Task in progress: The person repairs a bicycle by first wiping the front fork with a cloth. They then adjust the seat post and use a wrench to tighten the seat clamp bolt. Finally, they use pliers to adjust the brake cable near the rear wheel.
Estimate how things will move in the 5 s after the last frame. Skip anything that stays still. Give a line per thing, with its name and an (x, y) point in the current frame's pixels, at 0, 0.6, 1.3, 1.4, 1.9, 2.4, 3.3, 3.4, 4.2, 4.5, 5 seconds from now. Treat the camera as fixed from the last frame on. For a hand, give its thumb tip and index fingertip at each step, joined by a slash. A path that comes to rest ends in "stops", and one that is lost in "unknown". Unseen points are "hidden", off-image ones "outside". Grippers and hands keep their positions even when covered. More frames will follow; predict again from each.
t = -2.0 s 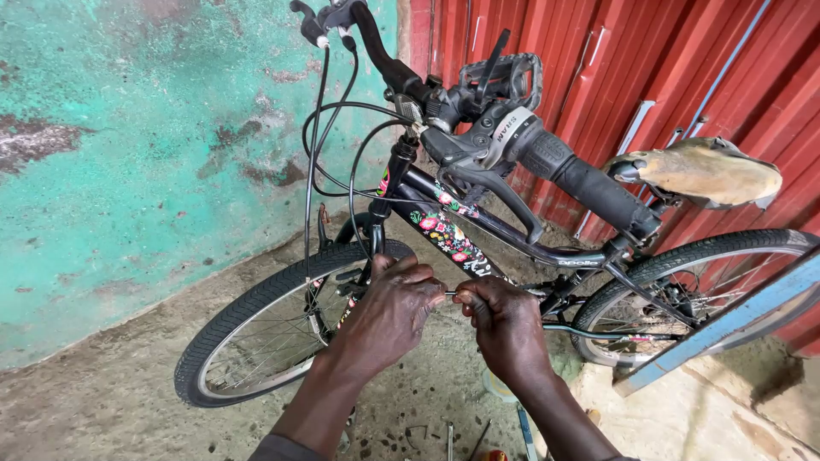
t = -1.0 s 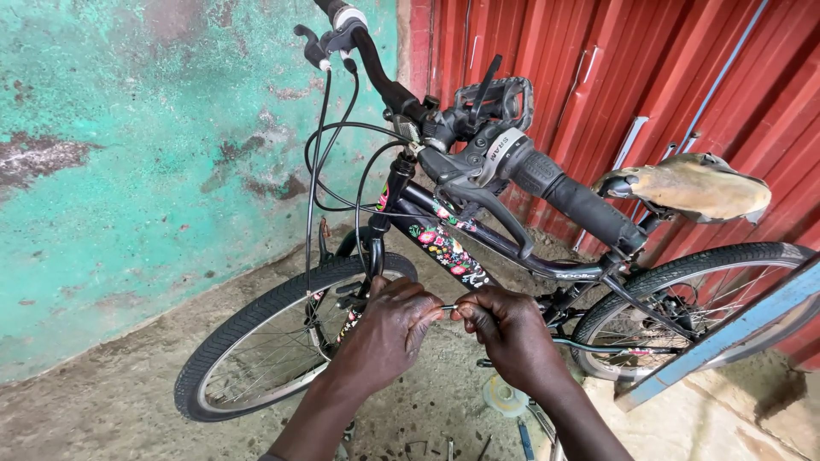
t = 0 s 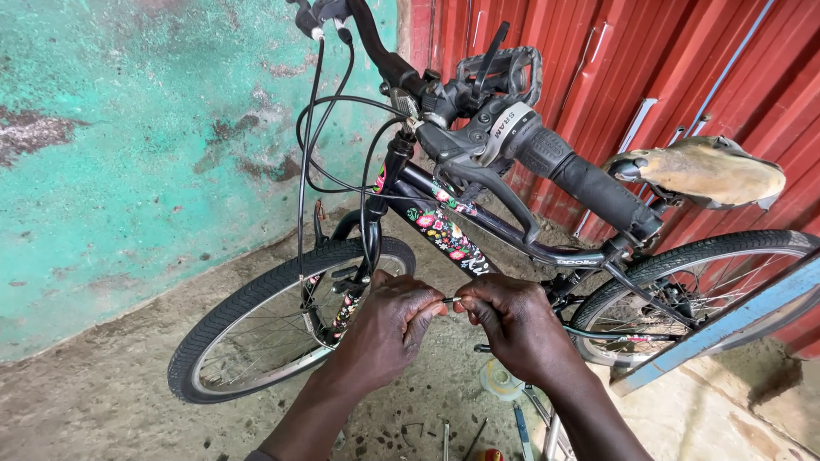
black brake cable: (364, 199) (363, 197) (362, 189) (356, 183) (368, 147) (356, 140) (366, 158) (364, 158) (365, 156) (374, 147) (363, 133)
left hand: (432, 315)/(441, 315) (437, 316)/(449, 319) (430, 328)/(443, 315) (430, 318)/(438, 316) (418, 244)/(424, 246) (435, 210)/(437, 209) (441, 208)/(438, 193) (439, 209)/(437, 193) (441, 204)/(431, 210) (440, 202)/(435, 206) (479, 266)/(469, 260)
right hand: (461, 308)/(462, 309) (464, 307)/(464, 310) (466, 317)/(458, 310) (461, 309)/(456, 312) (468, 245)/(457, 254) (475, 233)/(463, 244) (464, 215)/(464, 230) (464, 215)/(464, 232) (467, 218)/(464, 236) (468, 218)/(468, 242) (516, 265)/(519, 259)

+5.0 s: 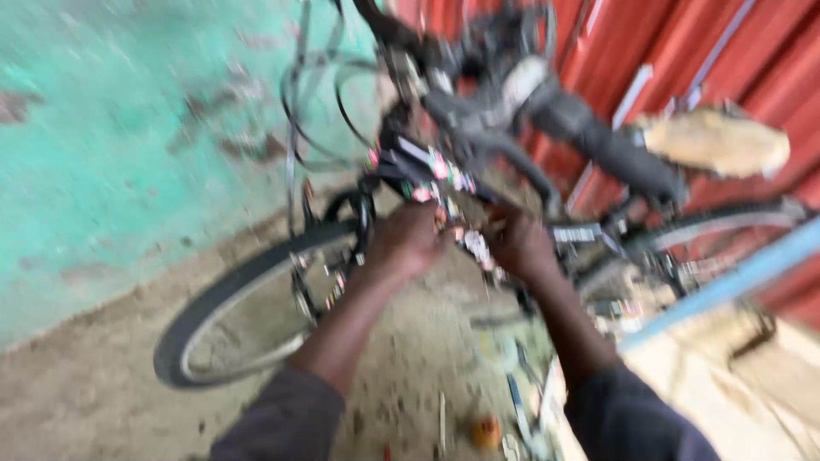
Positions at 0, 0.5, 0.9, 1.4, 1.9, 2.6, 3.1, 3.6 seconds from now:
maroon cloth: hidden outside outside outside outside (737, 374) (416, 280) (412, 309)
left hand: (448, 232)/(439, 226) (490, 426)/(484, 401) outside/(496, 430) outside outside (677, 342)/(647, 336) (433, 291)/(445, 295) (388, 260)/(426, 285)
right hand: (489, 229)/(493, 223) (529, 384)/(522, 375) (572, 395)/(546, 381) outside outside outside/(794, 345) (433, 353)/(436, 296) (436, 362)/(412, 342)

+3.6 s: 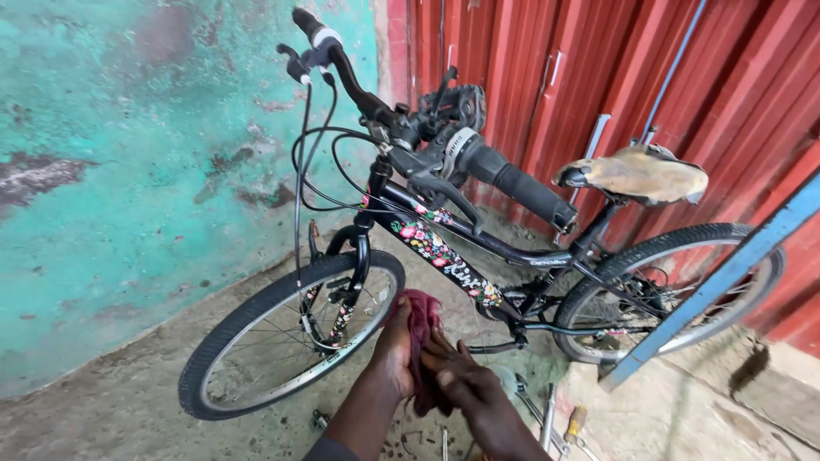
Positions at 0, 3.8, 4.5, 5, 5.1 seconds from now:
maroon cloth: (423, 339) (325, 280) outside hidden hidden
left hand: (401, 300)/(433, 320) (320, 285)/(309, 265) outside outside/(410, 454) (420, 417)/(408, 398)
right hand: (444, 377)/(423, 364) outside/(440, 448) outside outside outside/(452, 457)

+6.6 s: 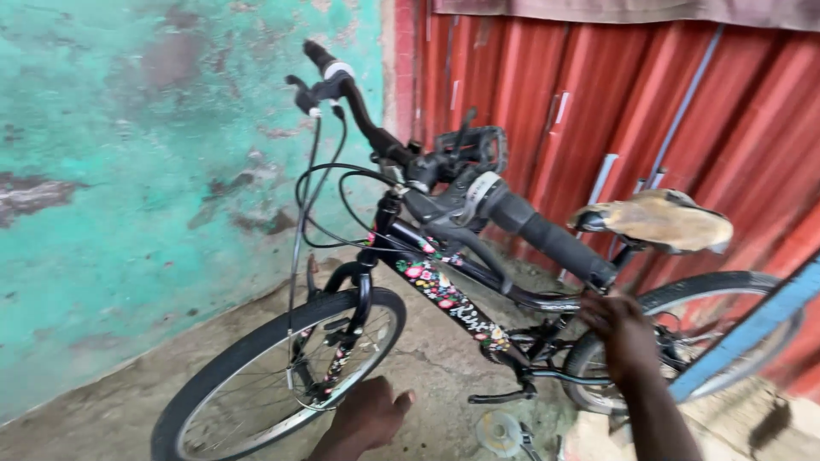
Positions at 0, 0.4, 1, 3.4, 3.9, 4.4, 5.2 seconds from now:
black floral bicycle: (469, 316) (469, 316) (469, 316) (458, 332) (464, 335) (440, 337) (412, 351)
left hand: (409, 396)/(382, 407) (328, 328)/(350, 345) (315, 339)/(316, 327) unknown
right hand: (612, 305)/(602, 297) (684, 272)/(649, 276) (747, 270)/(684, 246) (620, 248)/(603, 269) (625, 252)/(604, 270) (611, 268)/(594, 281) (633, 280)/(594, 308)

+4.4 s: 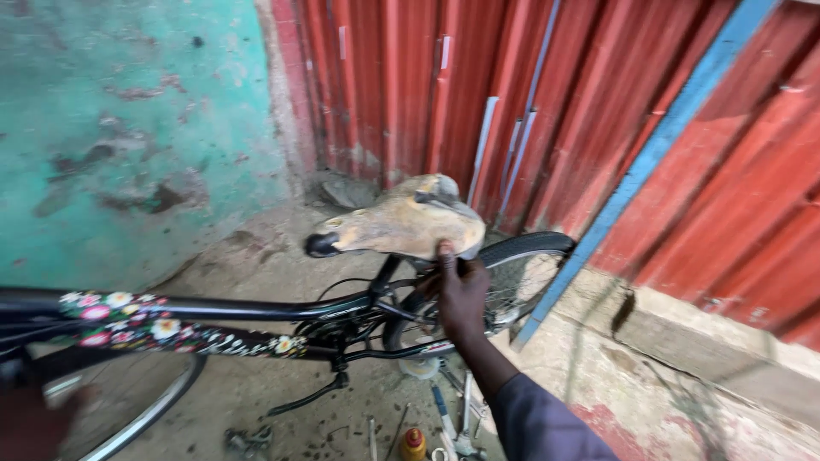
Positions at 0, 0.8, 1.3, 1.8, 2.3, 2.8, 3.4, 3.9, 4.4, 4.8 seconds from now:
left hand: (92, 387)/(67, 357) (189, 345)/(193, 373) (186, 349)/(188, 382) (152, 328)/(171, 318) (120, 312)/(136, 300) (125, 309)/(147, 299) (208, 343)/(206, 363) (263, 397)/(244, 404) (268, 419)/(242, 436) (242, 439)/(229, 434)
right hand: (445, 245)/(436, 257) (466, 257)/(434, 288) (461, 263)/(439, 290) (459, 247)/(435, 270) (433, 228)/(419, 271) (439, 234)/(418, 276) (446, 242)/(422, 271) (421, 350)/(433, 357) (422, 406)/(409, 387) (415, 405)/(407, 390)

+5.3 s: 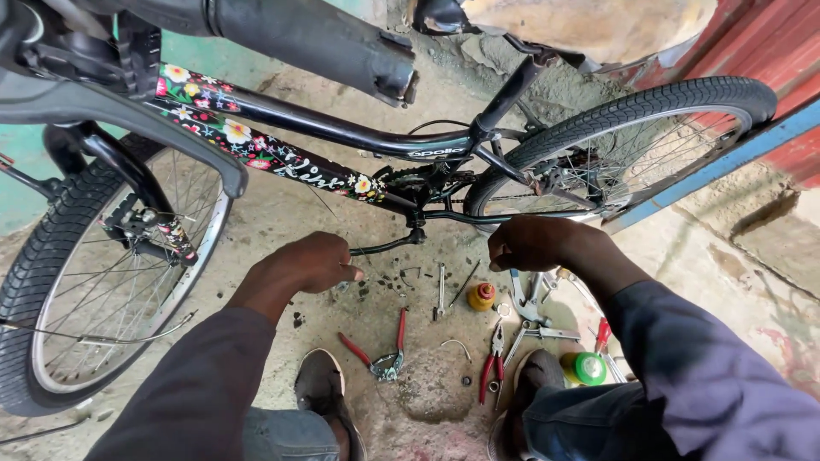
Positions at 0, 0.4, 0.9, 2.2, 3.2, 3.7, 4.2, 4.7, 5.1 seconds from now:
thin dark metal tool: (463, 287) (463, 287) (463, 287) (463, 287) (463, 287) (463, 287) (424, 269) hidden hidden
left hand: (356, 274)/(342, 268) (373, 290)/(366, 270) (385, 297)/(377, 266) (411, 263)/(416, 247) (394, 299)/(405, 280) (389, 288)/(389, 295) (417, 259)/(409, 228) (292, 213)/(300, 220) (301, 186)/(305, 186)
right hand: (499, 263)/(493, 260) (465, 301)/(463, 301) (435, 338)/(439, 324) (434, 232)/(437, 229) (470, 270)/(470, 271) (477, 262)/(475, 255) (449, 244)/(444, 246) (433, 271)/(431, 243) (430, 348)/(425, 328)

